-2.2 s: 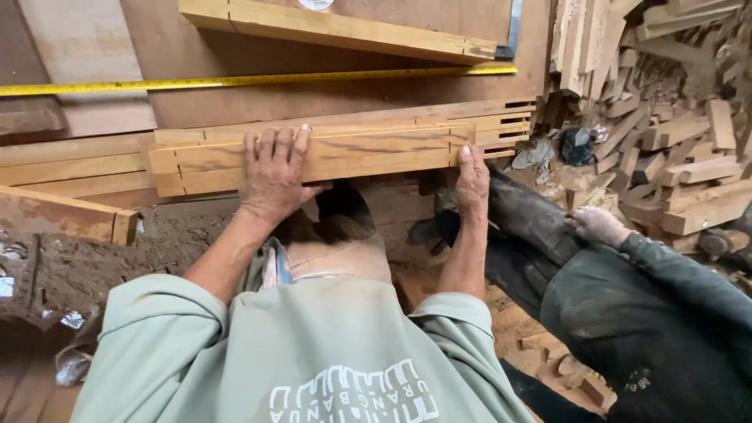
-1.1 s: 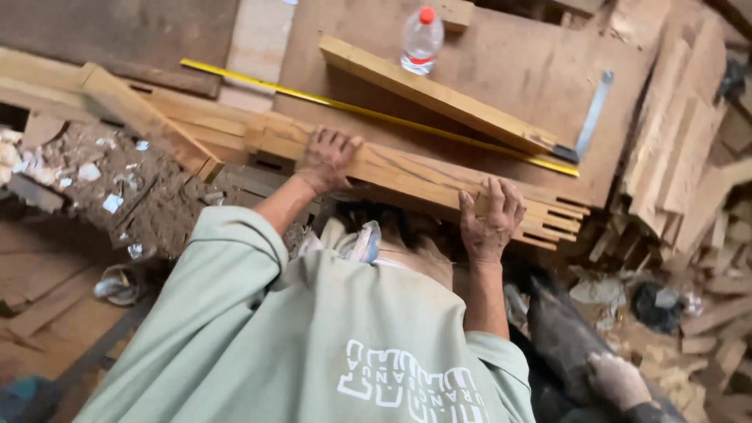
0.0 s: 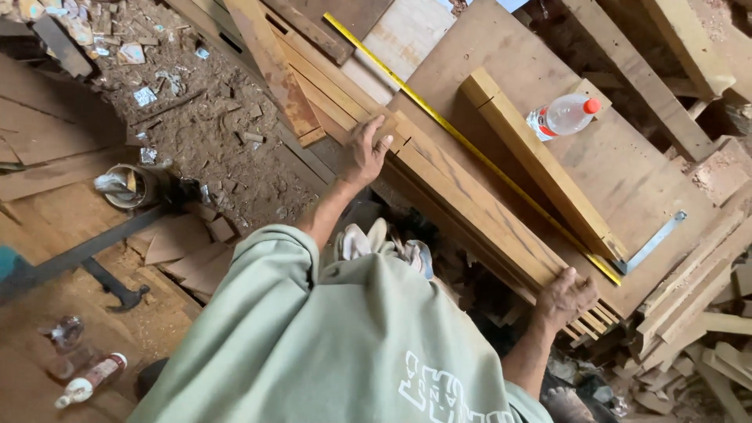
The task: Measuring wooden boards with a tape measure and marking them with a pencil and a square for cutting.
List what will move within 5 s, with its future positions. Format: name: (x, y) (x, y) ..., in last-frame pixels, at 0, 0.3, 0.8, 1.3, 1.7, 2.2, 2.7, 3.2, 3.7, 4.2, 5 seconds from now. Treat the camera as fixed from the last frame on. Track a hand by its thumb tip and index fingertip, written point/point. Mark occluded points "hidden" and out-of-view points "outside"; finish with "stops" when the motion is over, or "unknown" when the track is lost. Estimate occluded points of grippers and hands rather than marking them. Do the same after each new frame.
wooden board with dark grain streaks: (476, 202) (472, 196) (472, 195) (478, 190) (495, 204) (499, 208) (498, 207) (499, 207) (491, 212) (487, 206) (478, 189)
plain wooden board with pencil marks: (465, 215) (462, 208) (462, 208) (465, 203) (483, 217) (488, 221) (486, 220) (488, 221) (478, 226) (475, 220) (466, 203)
left hand: (391, 137)/(385, 116) (394, 129)/(396, 122) (392, 126)/(392, 122) (394, 126)/(393, 122) (400, 131)/(393, 125) (401, 133)/(397, 127) (398, 133)/(396, 128) (398, 133)/(395, 127) (387, 129)/(381, 125) (401, 133)/(393, 125) (396, 120)/(392, 120)
right hand: (574, 269)/(590, 278) (574, 269)/(588, 276) (571, 267)/(585, 274) (583, 292)/(587, 286) (644, 283)/(628, 277) (636, 268)/(626, 260) (639, 274)/(633, 263) (643, 275)/(635, 262) (626, 275)/(610, 278) (587, 265)/(576, 273) (586, 264)/(578, 273)

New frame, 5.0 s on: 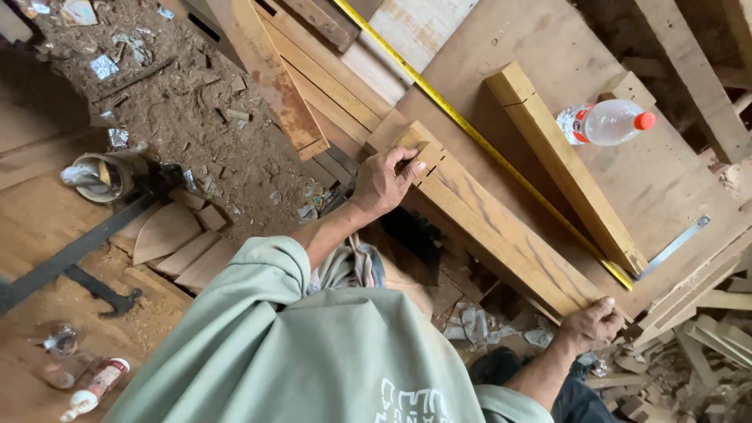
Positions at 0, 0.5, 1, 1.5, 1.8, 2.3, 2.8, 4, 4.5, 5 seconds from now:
wooden board with dark grain streaks: (508, 226) (520, 232) (544, 245) (550, 263) (563, 272) (552, 267) (548, 267) (519, 259) (506, 235) (504, 234)
plain wooden board with pencil marks: (493, 241) (505, 247) (529, 260) (537, 278) (552, 287) (544, 283) (538, 282) (506, 274) (492, 249) (490, 248)
metal try square with black handle: (664, 254) (664, 254) (664, 254) (664, 254) (664, 254) (652, 271) (683, 295) (650, 387) (648, 349) (643, 346)
red-capped marking pen: hidden hidden hidden hidden (749, 351) (655, 277) (685, 304) hidden (632, 329) (630, 328)
left hand: (422, 163)/(414, 152) (425, 166)/(417, 143) (525, 284)/(572, 244) (521, 284)/(569, 258) (546, 303)/(567, 265) (542, 305)/(556, 257) (544, 309)/(555, 259) (418, 173)/(410, 156) (415, 169)/(408, 159) (411, 169)/(405, 160)
right hand: (615, 301)/(604, 306) (630, 319)/(645, 335) unknown

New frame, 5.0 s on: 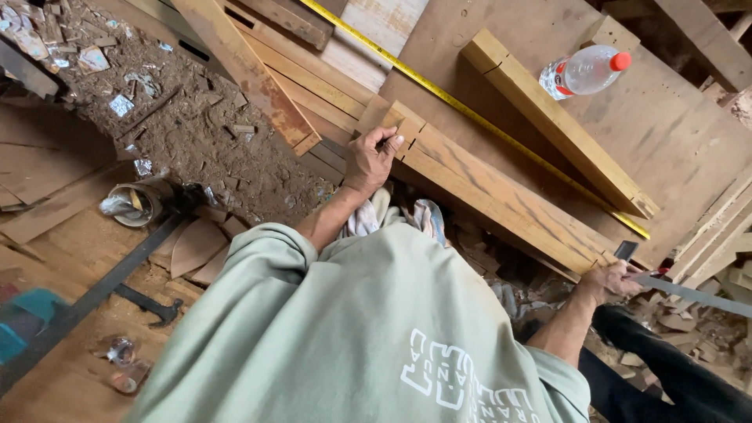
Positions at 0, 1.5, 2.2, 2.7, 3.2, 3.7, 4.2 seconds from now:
wooden board with dark grain streaks: (508, 192) (534, 206) (530, 204) stops
plain wooden board with pencil marks: (496, 208) (524, 220) stops
metal try square with black handle: (670, 286) (543, 224) (521, 183) (522, 180) (524, 178) (524, 178) (530, 177)
red-capped marking pen: (656, 270) (542, 269) (510, 228) (508, 227) (508, 226) (509, 226) (538, 247)
left hand: (401, 138)/(396, 132) (507, 217)/(522, 180) (473, 220)/(520, 200) stops
right hand: (628, 266)/(652, 281) (515, 260)/(520, 256) (483, 222)/(485, 222) (482, 222)/(484, 218) (484, 222)/(485, 219) (484, 223)/(485, 219) (524, 240)/(507, 236)

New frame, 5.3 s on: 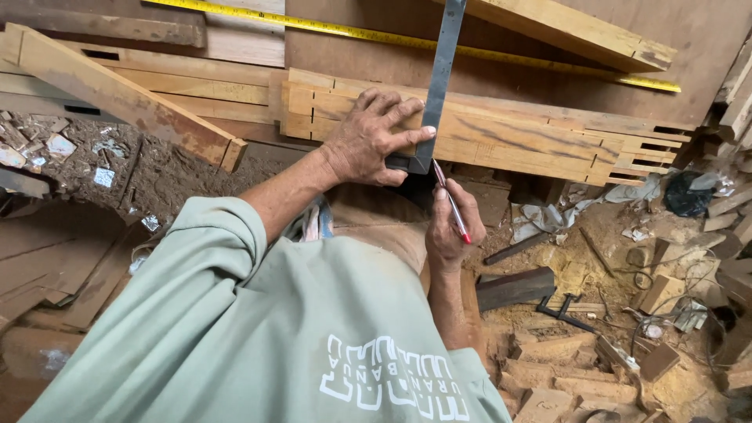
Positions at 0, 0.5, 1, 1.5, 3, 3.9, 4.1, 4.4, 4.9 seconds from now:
metal try square with black handle: (437, 100) (438, 99) (436, 98) (436, 96) (435, 93) (452, 102) (475, 106) stops
red-capped marking pen: (452, 203) (451, 191) (453, 174) (455, 163) (456, 167) (474, 190) (486, 183) (496, 182) (496, 184)
left hand: (401, 171)/(432, 133) (401, 171)/(433, 132) (402, 170)/(434, 131) (401, 170)/(434, 131) (402, 169)/(435, 130) (418, 174)/(454, 135) (437, 176)/(477, 137) (441, 175)/(480, 139) (444, 177)/(480, 141)
right hand: (444, 188)/(451, 181) (445, 176)/(451, 167) (449, 160)/(454, 151) (448, 150)/(453, 141) (448, 141)/(446, 137) (458, 184)/(448, 180) (462, 180)/(459, 172) (465, 176)/(468, 169) (464, 178)/(467, 168)

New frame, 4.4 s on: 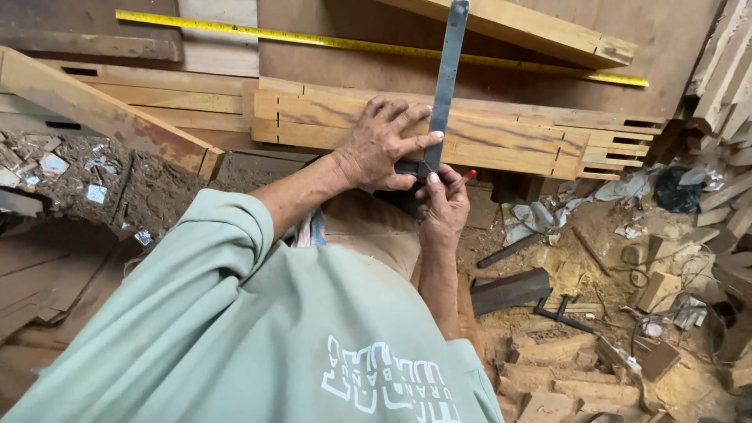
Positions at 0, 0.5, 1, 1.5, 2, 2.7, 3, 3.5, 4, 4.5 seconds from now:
red-capped marking pen: (464, 180) (465, 181) (465, 182) (464, 183) (463, 184) (464, 180) (497, 187) (478, 153) (480, 170) (479, 149)
right hand: (433, 175)/(438, 168) (433, 176)/(436, 167) (432, 175)/(436, 167) (434, 177)/(438, 166) (435, 176)/(437, 164) (442, 175)/(440, 169) (504, 175)/(478, 169) (468, 137)/(470, 132) (471, 152)/(462, 150) (472, 134)/(466, 128)

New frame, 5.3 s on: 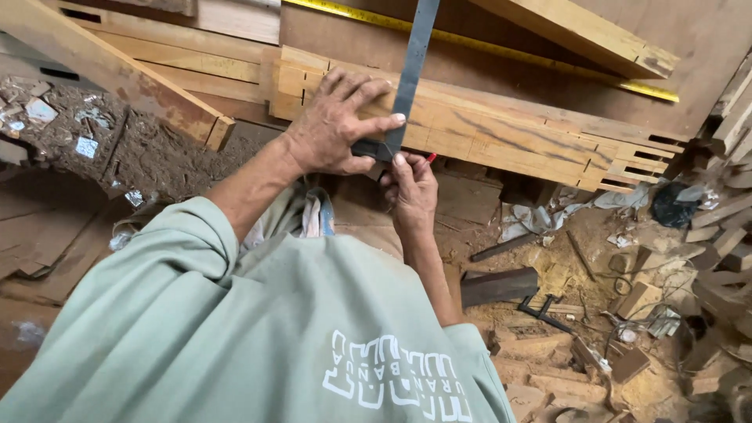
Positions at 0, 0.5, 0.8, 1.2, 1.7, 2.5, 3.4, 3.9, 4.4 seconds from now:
wooden board with dark grain streaks: (444, 118) (448, 115) (452, 117) (458, 121) (460, 121) (462, 126) (472, 105) (489, 145) (441, 176)
plain wooden board with pencil marks: (438, 140) (442, 138) (448, 139) (458, 143) (461, 142) (471, 150) (484, 134) (524, 114) (524, 114)
metal try square with black handle: (407, 92) (439, 88) (474, 100) (477, 105) (479, 105) (719, 221) (683, 157) stops
red-capped marking pen: (425, 162) (451, 170) (487, 182) (489, 183) (490, 181) (676, 271) (618, 217) (542, 200) (512, 208)
left hand: (373, 156)/(399, 123) (397, 162)/(431, 128) (431, 171)/(470, 135) (435, 173)/(474, 136) (438, 173)/(476, 135) (438, 170)/(479, 113) (447, 156)/(466, 89) (492, 175)/(459, 154) (449, 161)/(418, 163)
right hand: (399, 158)/(396, 156) (420, 161)/(420, 157) (454, 168)/(456, 165) (456, 170)/(457, 166) (458, 170)/(458, 167) (657, 238)/(659, 240) (610, 196)/(633, 194) (521, 183)/(515, 162) (475, 188)/(482, 161)

